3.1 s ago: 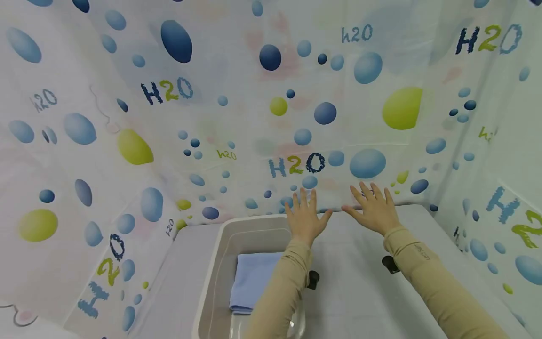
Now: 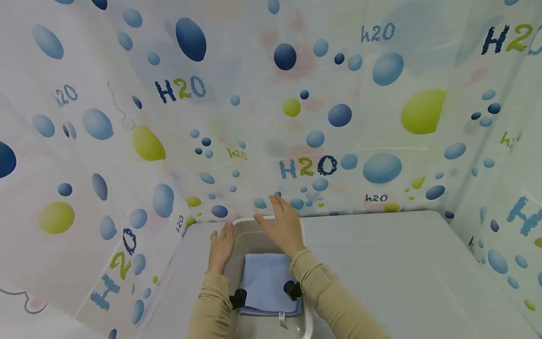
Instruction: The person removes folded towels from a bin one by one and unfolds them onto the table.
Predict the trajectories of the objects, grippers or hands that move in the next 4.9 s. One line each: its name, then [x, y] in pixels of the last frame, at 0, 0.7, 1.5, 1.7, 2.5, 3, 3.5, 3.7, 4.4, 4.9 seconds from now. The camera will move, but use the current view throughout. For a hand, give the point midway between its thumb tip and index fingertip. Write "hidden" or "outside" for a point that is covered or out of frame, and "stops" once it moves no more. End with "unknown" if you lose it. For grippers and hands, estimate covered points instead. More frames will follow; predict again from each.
light blue towel: [271, 283] [271, 283] [271, 283] [271, 283] [269, 283] [269, 282] [268, 284] [268, 285] [266, 277] [265, 268]
right hand: [256, 206] [246, 223] [247, 252] [250, 257] [254, 262] [256, 262] [255, 264] [254, 264] [248, 256] [245, 250]

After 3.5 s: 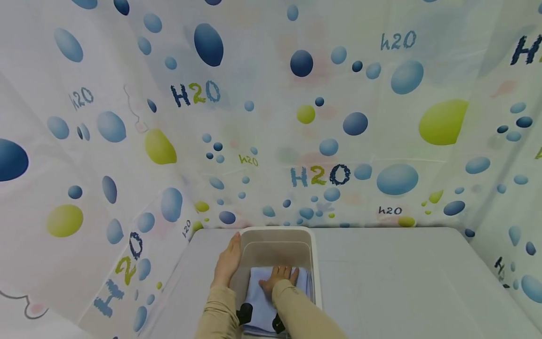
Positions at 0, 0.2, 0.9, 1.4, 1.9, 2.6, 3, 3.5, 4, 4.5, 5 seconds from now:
light blue towel: [277, 298] [276, 298] [275, 289] [274, 280] [275, 272] [276, 254] [277, 246] [279, 239] [285, 227] [292, 222] [298, 213]
right hand: [262, 274] [261, 274] [256, 265] [253, 259] [254, 253] [257, 238] [259, 230] [262, 221] [270, 208] [280, 199] [286, 189]

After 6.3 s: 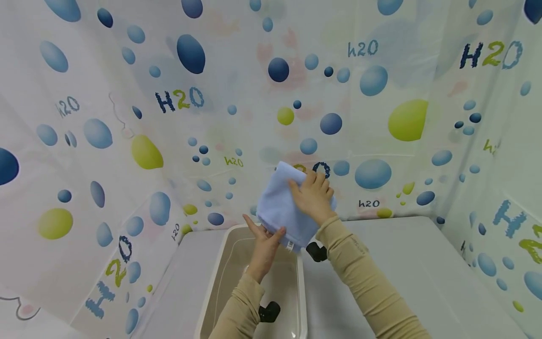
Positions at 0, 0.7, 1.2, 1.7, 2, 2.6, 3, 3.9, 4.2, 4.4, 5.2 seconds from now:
light blue towel: [294, 206] [297, 208] [299, 215] [313, 213] [322, 212] [344, 222] [353, 232] [356, 254] [350, 258] [349, 260] [345, 262]
left hand: [256, 221] [271, 210] [273, 209] [286, 210] [296, 208] [317, 217] [326, 227] [329, 247] [325, 253] [325, 257] [323, 260]
right hand: [293, 177] [311, 186] [317, 200] [326, 199] [331, 200] [352, 209] [359, 220] [362, 246] [357, 249] [357, 254] [354, 256]

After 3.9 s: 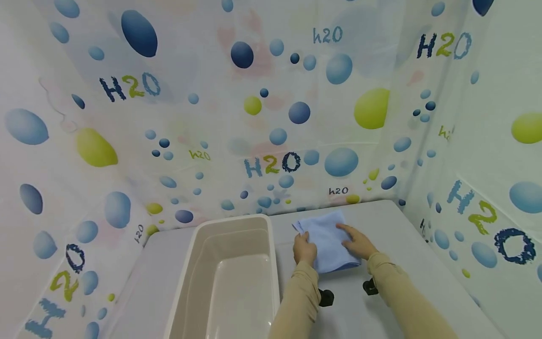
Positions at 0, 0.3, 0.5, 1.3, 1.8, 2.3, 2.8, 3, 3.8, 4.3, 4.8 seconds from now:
light blue towel: [327, 242] [322, 247] [320, 248] [317, 251] [317, 250] [318, 252] stops
left hand: [301, 238] [298, 244] [298, 247] [296, 250] [294, 253] [295, 257] [290, 260] [292, 264] [289, 268] [291, 264] [305, 263]
right hand: [333, 234] [328, 237] [328, 242] [325, 244] [327, 247] [329, 247] [319, 245] [301, 251] [293, 260] [306, 252] [319, 245]

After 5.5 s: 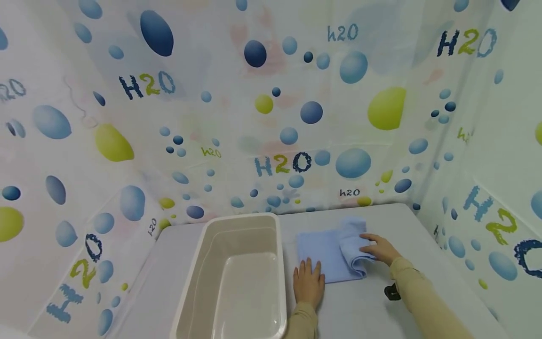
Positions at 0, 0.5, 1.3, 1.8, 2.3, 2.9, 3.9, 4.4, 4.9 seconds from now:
light blue towel: [339, 254] [351, 252] [351, 253] [353, 253] [353, 253] [352, 254] [347, 259] [346, 259] [340, 261]
left hand: [314, 268] [314, 269] [315, 267] [336, 272] [349, 280] [345, 280] [328, 267] [348, 279] [334, 279]
right hand: [353, 243] [381, 248] [389, 249] [358, 238] [338, 243] [340, 242] [349, 246] [350, 244] [353, 248]

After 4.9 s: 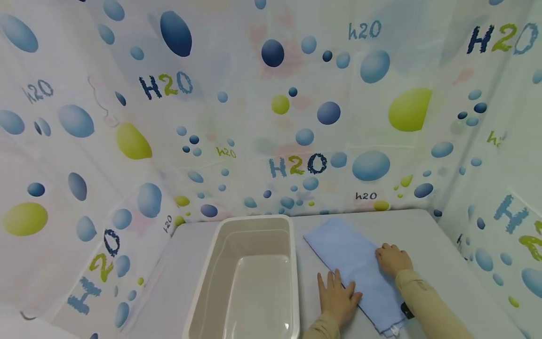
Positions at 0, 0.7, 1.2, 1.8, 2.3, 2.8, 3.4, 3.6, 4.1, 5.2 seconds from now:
light blue towel: [357, 267] [351, 271] [347, 273] [347, 274] [346, 273] [346, 273] [348, 272] [349, 274] [352, 274] [357, 275]
left hand: [352, 286] [331, 285] [324, 284] [326, 288] [327, 289] [322, 280] [320, 285] [322, 287] stops
right hand: [371, 255] [367, 269] [363, 271] [319, 262] [310, 268] [318, 263] [326, 263] [330, 263] [351, 261] [383, 268]

